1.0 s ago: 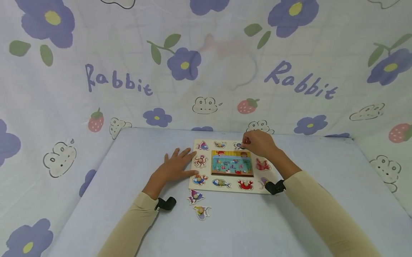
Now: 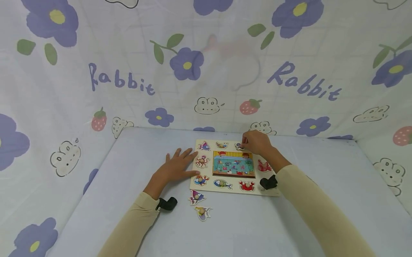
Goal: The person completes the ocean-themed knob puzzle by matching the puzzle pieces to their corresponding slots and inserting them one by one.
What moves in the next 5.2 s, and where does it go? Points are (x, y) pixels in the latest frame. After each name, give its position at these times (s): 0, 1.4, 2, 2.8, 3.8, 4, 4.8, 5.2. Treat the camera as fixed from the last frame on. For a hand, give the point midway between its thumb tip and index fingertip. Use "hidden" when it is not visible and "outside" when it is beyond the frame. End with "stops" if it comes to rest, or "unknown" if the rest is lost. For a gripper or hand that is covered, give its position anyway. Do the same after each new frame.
right hand: (242, 145) (241, 144) (234, 152) (225, 177) (206, 203) stops

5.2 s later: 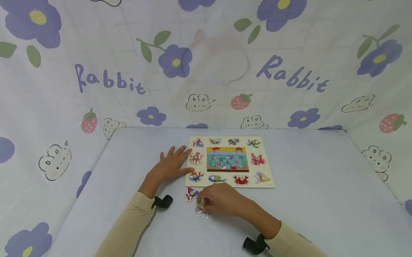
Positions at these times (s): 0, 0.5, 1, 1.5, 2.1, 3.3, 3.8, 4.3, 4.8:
yellow and lavender fish puzzle piece: (202, 209) (202, 210) (202, 208) (211, 197) (224, 183) (259, 172) (262, 176) stops
right hand: (203, 201) (204, 202) (207, 200) (214, 190) (227, 181) (258, 170) (261, 172) stops

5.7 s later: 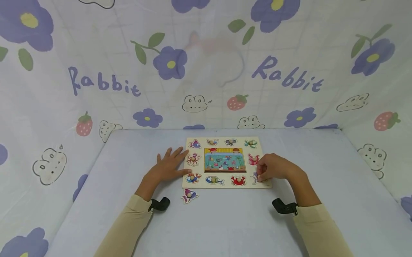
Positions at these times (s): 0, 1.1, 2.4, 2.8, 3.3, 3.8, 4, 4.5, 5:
pink and blue fish puzzle piece: (189, 195) (189, 195) (189, 194) (189, 196) (190, 194) (192, 190) (193, 187) (197, 175) (198, 162)
right hand: (257, 173) (208, 183) (193, 191) (194, 192) (195, 190) (196, 187) (198, 183) (202, 174) (203, 163)

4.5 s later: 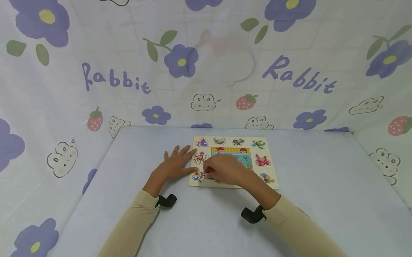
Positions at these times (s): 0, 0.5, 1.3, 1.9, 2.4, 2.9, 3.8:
pink and blue fish puzzle piece: (204, 174) (205, 161) (204, 143) stops
right hand: (209, 173) (210, 162) (210, 146) (207, 142) stops

